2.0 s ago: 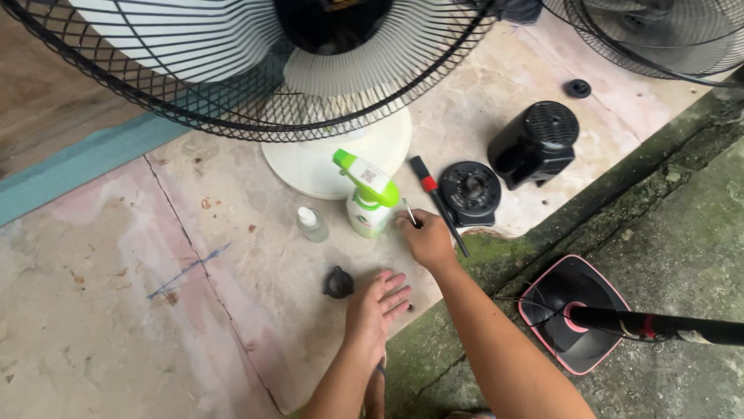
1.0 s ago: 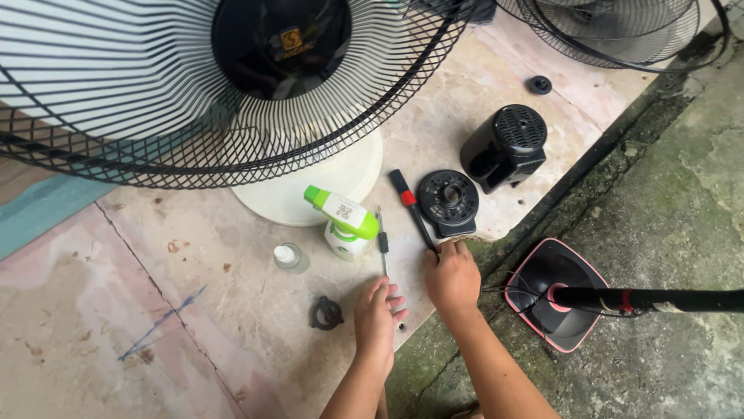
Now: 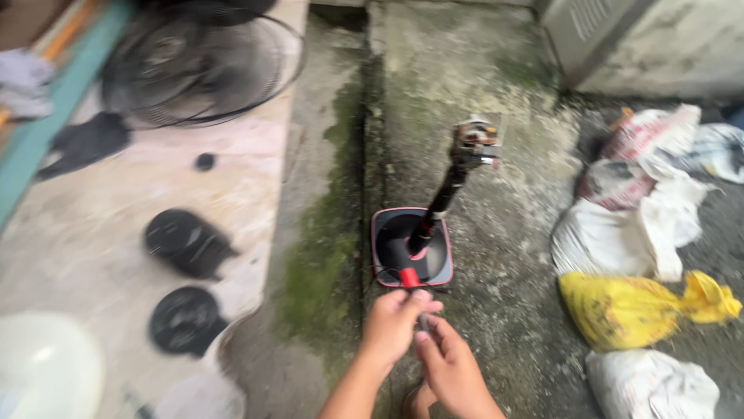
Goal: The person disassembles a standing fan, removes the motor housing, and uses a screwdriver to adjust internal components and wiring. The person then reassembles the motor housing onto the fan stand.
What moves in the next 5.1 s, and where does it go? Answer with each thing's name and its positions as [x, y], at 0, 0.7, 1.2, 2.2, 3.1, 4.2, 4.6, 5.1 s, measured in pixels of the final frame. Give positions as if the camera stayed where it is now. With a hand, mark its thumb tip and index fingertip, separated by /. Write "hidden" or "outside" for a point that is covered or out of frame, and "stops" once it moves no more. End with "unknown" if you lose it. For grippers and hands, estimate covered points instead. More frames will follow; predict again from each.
black brush with red collar: [416, 300] [495, 214] [490, 223] [503, 222] [506, 219] [505, 206] [482, 214] [494, 211]
left hand: [422, 292]/[430, 296] [452, 209]/[453, 212] [502, 136]/[470, 113] [495, 136]/[475, 119] [489, 138]/[469, 121] [481, 142]/[466, 124] stops
right hand: [418, 338]/[414, 323] [505, 238]/[507, 216] [504, 242]/[500, 223] [518, 237]/[510, 226] [533, 235]/[520, 223] [521, 222]/[516, 207] [504, 229]/[498, 217] [514, 227]/[505, 214]

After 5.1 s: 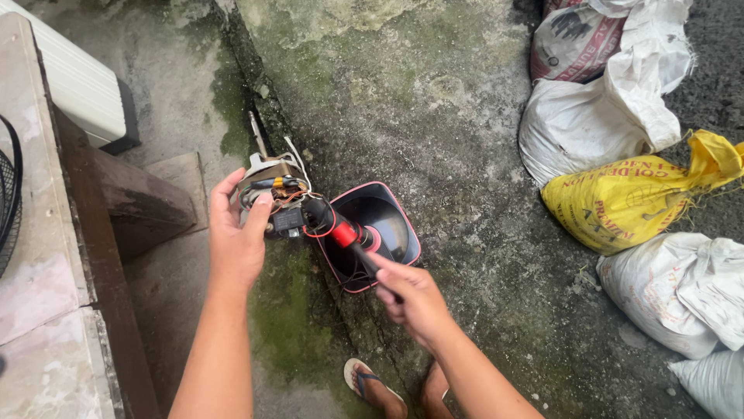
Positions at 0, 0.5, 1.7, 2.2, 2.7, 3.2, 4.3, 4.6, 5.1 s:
black brush with red collar: [358, 250] [354, 254] [353, 250] [336, 263] [361, 225] [335, 273] [335, 244] [328, 242] [320, 261]
black and pink fan stand with exposed motor: [315, 214] [314, 218] [313, 216] [313, 216] [314, 217] [316, 221] [311, 228] [305, 235] [284, 240]
right hand: [380, 276]/[368, 256] [378, 272]/[369, 254] [375, 268]/[365, 256] [366, 270]/[357, 271] [382, 249]/[376, 232] [361, 279]/[348, 271] [366, 259]/[355, 249] [351, 254]/[344, 239] [340, 290]/[336, 270]

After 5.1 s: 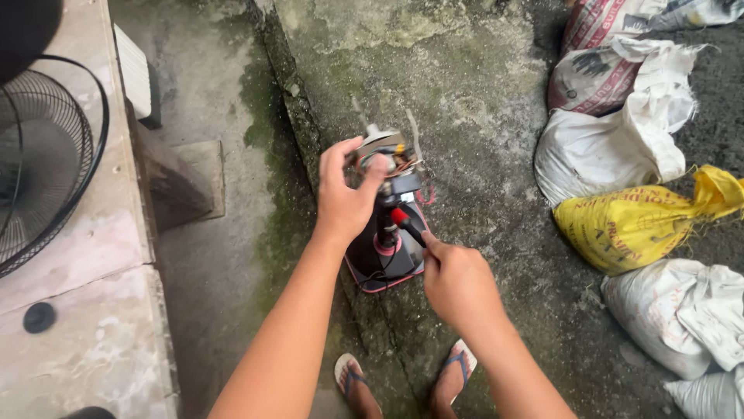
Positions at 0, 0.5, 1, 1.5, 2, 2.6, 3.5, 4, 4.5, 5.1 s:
black brush with red collar: [413, 230] [395, 251] [393, 255] [394, 211] [399, 201] [400, 207] [385, 243] [368, 231] [371, 214] [365, 208]
black and pink fan stand with exposed motor: [386, 205] [376, 194] [376, 194] [376, 194] [376, 194] [376, 194] [376, 194] [376, 194] [376, 194] [370, 195]
left hand: [375, 159]/[358, 142] [332, 273]/[336, 272] [324, 286]/[331, 286] [329, 292]/[333, 292] [327, 295]/[334, 296] [328, 298]/[334, 299] [336, 300]/[341, 302] [332, 299]/[339, 299] [316, 262]/[329, 261] [355, 202]/[364, 217]
right hand: [432, 257]/[425, 241] [402, 274]/[406, 259] [400, 277]/[402, 259] [397, 244]/[408, 223] [403, 235]/[411, 218] [404, 233]/[409, 226] [384, 267]/[370, 266] [361, 253]/[353, 255] [367, 237]/[357, 238] [369, 231]/[356, 239]

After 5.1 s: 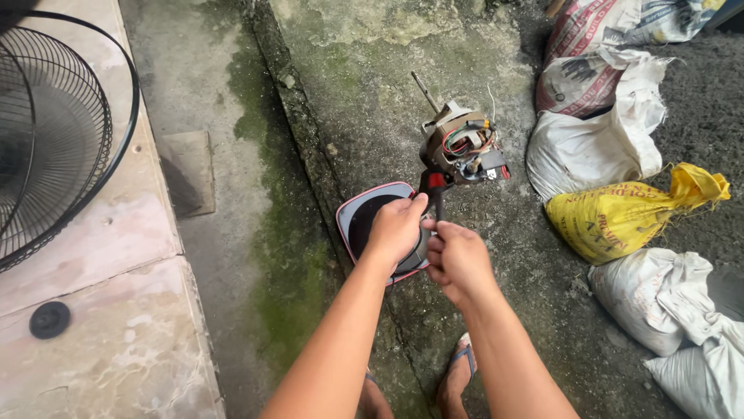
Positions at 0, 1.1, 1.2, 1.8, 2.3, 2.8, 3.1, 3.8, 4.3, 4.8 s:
black brush with red collar: [435, 201] [377, 160] [391, 165] [384, 148] [392, 162] [387, 165] [424, 204] [415, 208] [408, 185] [401, 138]
black and pink fan stand with exposed motor: [430, 189] [435, 184] [434, 188] [435, 188] [433, 187] [432, 188] [438, 185] [439, 189] [436, 187] [445, 177]
left hand: [422, 196]/[424, 211] [382, 178]/[384, 171] [388, 178]/[398, 172] [383, 160]/[381, 154] [392, 179]/[393, 176] [389, 178]/[391, 175] [423, 211]/[421, 199] [417, 211]/[413, 199] [410, 188]/[409, 188] [452, 150]/[417, 145]
right hand: [439, 225]/[426, 233] [437, 193]/[460, 171] [433, 189]/[446, 173] [434, 188]/[444, 174] [432, 187]/[442, 172] [430, 189]/[440, 175] [431, 191]/[438, 175] [425, 189]/[431, 178] [429, 184]/[432, 173] [511, 200]/[510, 173]

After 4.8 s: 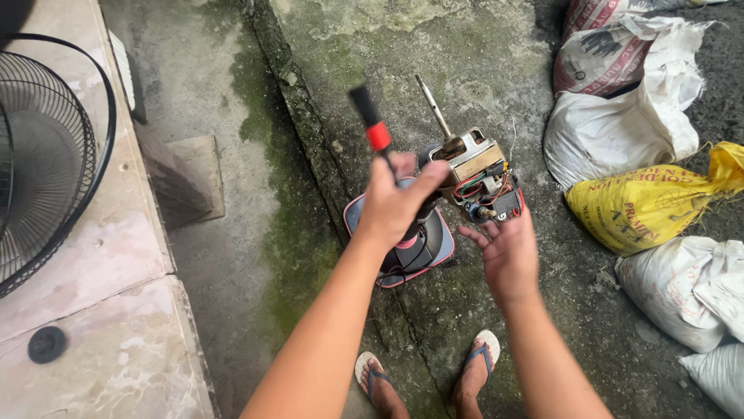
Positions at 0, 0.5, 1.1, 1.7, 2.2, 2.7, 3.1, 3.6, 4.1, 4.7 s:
black brush with red collar: [385, 156] [407, 143] [396, 127] [396, 122] [386, 126] [382, 125] [385, 127] [364, 163] [488, 264] [510, 208]
left hand: [437, 169]/[404, 160] [460, 155]/[421, 160] [442, 121]/[431, 144] [440, 111]/[431, 139] [421, 104]/[424, 131] [415, 96]/[422, 124] [427, 110]/[427, 134] [369, 151]/[402, 172] [438, 267]/[438, 267] [413, 226]/[412, 220]
right hand: [504, 219]/[506, 186] [479, 177]/[467, 182] [463, 139]/[457, 166] [425, 196]/[428, 174] [424, 175]/[418, 153] [423, 170]/[412, 148] [415, 198]/[421, 178] [436, 222]/[447, 200] [501, 294]/[498, 270] [542, 224]/[522, 220]

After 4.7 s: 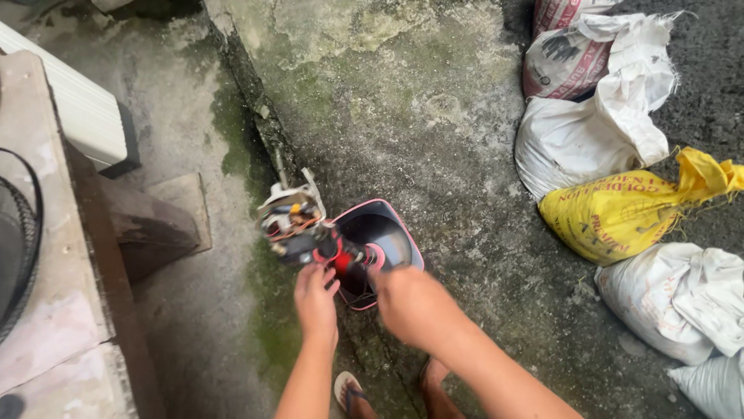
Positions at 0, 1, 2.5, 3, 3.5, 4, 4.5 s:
black brush with red collar: [358, 271] [359, 196] [355, 202] [368, 187] [354, 200] [352, 181] [369, 216]
black and pink fan stand with exposed motor: [329, 247] [309, 246] [309, 246] [312, 245] [306, 240] [312, 245] [311, 246]
left hand: [317, 270]/[321, 262] [313, 266]/[289, 257] [314, 260]/[306, 250] [317, 262]/[313, 256] stops
right hand: [384, 288]/[376, 280] [368, 186]/[358, 193] [360, 180]/[356, 195] [377, 172]/[372, 188] [373, 177]/[362, 191] [378, 160]/[362, 175] [395, 199]/[377, 210]

